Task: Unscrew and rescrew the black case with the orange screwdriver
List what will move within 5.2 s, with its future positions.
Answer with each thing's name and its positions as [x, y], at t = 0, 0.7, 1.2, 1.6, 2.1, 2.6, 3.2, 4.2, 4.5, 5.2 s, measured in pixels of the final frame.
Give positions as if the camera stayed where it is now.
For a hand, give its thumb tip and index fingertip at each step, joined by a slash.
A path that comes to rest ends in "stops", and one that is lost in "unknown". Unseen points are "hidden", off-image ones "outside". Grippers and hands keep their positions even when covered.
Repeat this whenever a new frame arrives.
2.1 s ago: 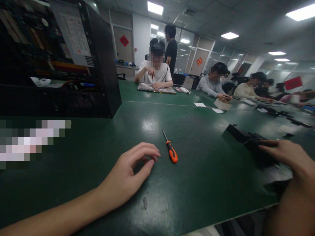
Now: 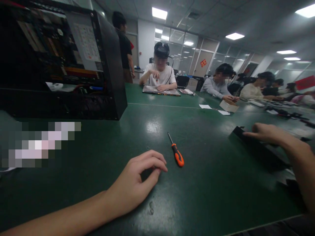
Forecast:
orange and black screwdriver: [176, 152] [176, 152] [176, 152] [178, 153] [190, 136] [186, 129] [184, 129] [180, 134] [184, 137] [181, 137]
black plastic case: [243, 136] [176, 145] [160, 158] [161, 159] [162, 160] [163, 164] stops
flat black case lid: hidden [177, 140] [160, 155] [161, 155] [162, 157] [162, 161] stops
left hand: [158, 168]/[167, 174] [156, 159]/[154, 134] [161, 162]/[163, 151] [162, 161]/[164, 152] [164, 165]/[168, 152] [164, 170]/[170, 155] [165, 170]/[171, 155] [164, 169]/[168, 156] [164, 169]/[169, 156] [164, 172]/[169, 156]
right hand: [244, 132]/[251, 133] [184, 149]/[186, 143] [173, 169]/[170, 146] [181, 163]/[175, 155] [196, 133]/[192, 130] [191, 116]/[187, 113] [185, 120]/[182, 118] [178, 138]/[176, 142] [184, 140]/[175, 142] [177, 139]/[163, 141]

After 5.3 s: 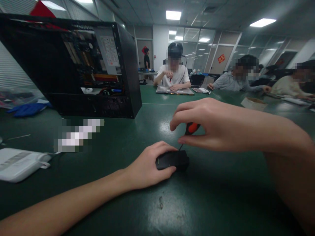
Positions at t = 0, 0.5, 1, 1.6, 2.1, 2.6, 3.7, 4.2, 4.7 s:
orange and black screwdriver: [190, 131] [190, 125] [186, 129] [192, 131] [183, 137] [184, 138] [175, 128] [184, 141] [187, 139]
black plastic case: [173, 161] [173, 161] [172, 162] [172, 161] [171, 161] [170, 160] [168, 153] stops
flat black case lid: [172, 158] [172, 157] [171, 159] [171, 158] [170, 158] [169, 158] [168, 149] stops
left hand: [174, 169]/[179, 153] [174, 168]/[179, 153] [173, 168]/[179, 154] [171, 169]/[177, 152] [170, 169]/[179, 155] [169, 168]/[172, 156] [169, 160]/[168, 147] stops
right hand: [183, 136]/[177, 135] [184, 127]/[180, 127] [186, 131]/[179, 133] [193, 137]/[188, 142] [178, 147]/[177, 149] [179, 146]/[179, 150] [172, 131]/[163, 131] [185, 147]/[178, 151] [185, 143]/[182, 142]

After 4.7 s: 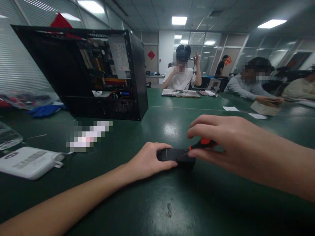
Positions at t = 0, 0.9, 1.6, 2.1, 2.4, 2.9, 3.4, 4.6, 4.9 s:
orange and black screwdriver: [198, 145] [227, 153] [222, 151] [222, 152] [222, 152] [226, 143] [229, 144] [227, 156] [224, 157]
black plastic case: [177, 158] [177, 159] [177, 159] [177, 159] [177, 159] [177, 159] [182, 156] [183, 180] [183, 184]
flat black case lid: [176, 155] [178, 155] [178, 155] [178, 155] [178, 155] [178, 155] [182, 154] [184, 178] [184, 183]
right hand: [197, 148]/[193, 147] [235, 159]/[224, 150] [231, 156]/[220, 149] [231, 158]/[220, 151] [232, 158]/[220, 151] [231, 148]/[222, 142] [230, 149]/[222, 146] [231, 159]/[222, 156] [226, 160]/[219, 159]

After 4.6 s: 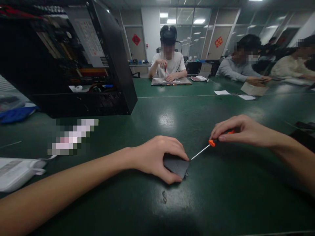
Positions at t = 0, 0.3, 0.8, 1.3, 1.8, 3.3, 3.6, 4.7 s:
orange and black screwdriver: [218, 138] [215, 140] [220, 138] [219, 141] [213, 155] [210, 158] [210, 157] [198, 159]
black plastic case: [176, 167] [176, 171] [177, 171] [178, 171] [177, 169] [174, 152] [174, 151] [176, 149]
flat black case lid: [176, 165] [176, 170] [177, 169] [177, 170] [177, 168] [174, 149] [174, 148] [175, 146]
left hand: [181, 184]/[190, 165] [178, 189]/[190, 173] [180, 189]/[190, 169] [181, 189]/[190, 168] [182, 189]/[190, 167] [170, 163]/[171, 146] [172, 162]/[171, 145] [172, 156]/[172, 139]
right hand: [221, 141]/[213, 140] [216, 143]/[210, 142] [219, 150]/[208, 147] [213, 151]/[219, 152] [209, 165]/[214, 157] [206, 163]/[212, 160] [205, 162]/[210, 157] [194, 167]/[200, 163]

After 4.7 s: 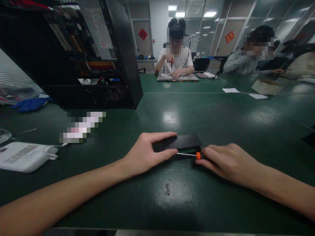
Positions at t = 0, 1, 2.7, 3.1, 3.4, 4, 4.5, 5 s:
orange and black screwdriver: [203, 156] [200, 133] [200, 139] stops
black plastic case: [181, 145] [179, 149] [283, 104] [290, 119] [293, 120] [304, 122] stops
flat black case lid: [181, 142] [171, 133] [170, 135] [169, 134] [169, 138] [172, 141] [180, 135] [297, 101]
left hand: [177, 151]/[177, 135] [167, 129]/[170, 130] [167, 145]/[175, 140] [165, 137]/[163, 130] [165, 139]/[162, 137] [168, 145]/[170, 138] [171, 133]/[175, 127] [141, 101]/[163, 103]
right hand: [199, 163]/[204, 160] [202, 138]/[196, 130] [280, 101]/[291, 99] [286, 109]/[302, 112] [252, 103]/[253, 102] [180, 148]/[176, 137] [188, 139]/[179, 132] [293, 102]/[297, 103]

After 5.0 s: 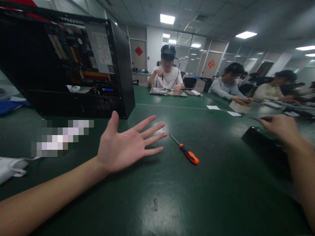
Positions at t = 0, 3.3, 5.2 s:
orange and black screwdriver: [188, 153] [188, 153] [206, 135]
second black plastic case: [282, 157] hidden [170, 163]
left hand: [136, 115]/[155, 116] [157, 145]/[147, 152] unknown

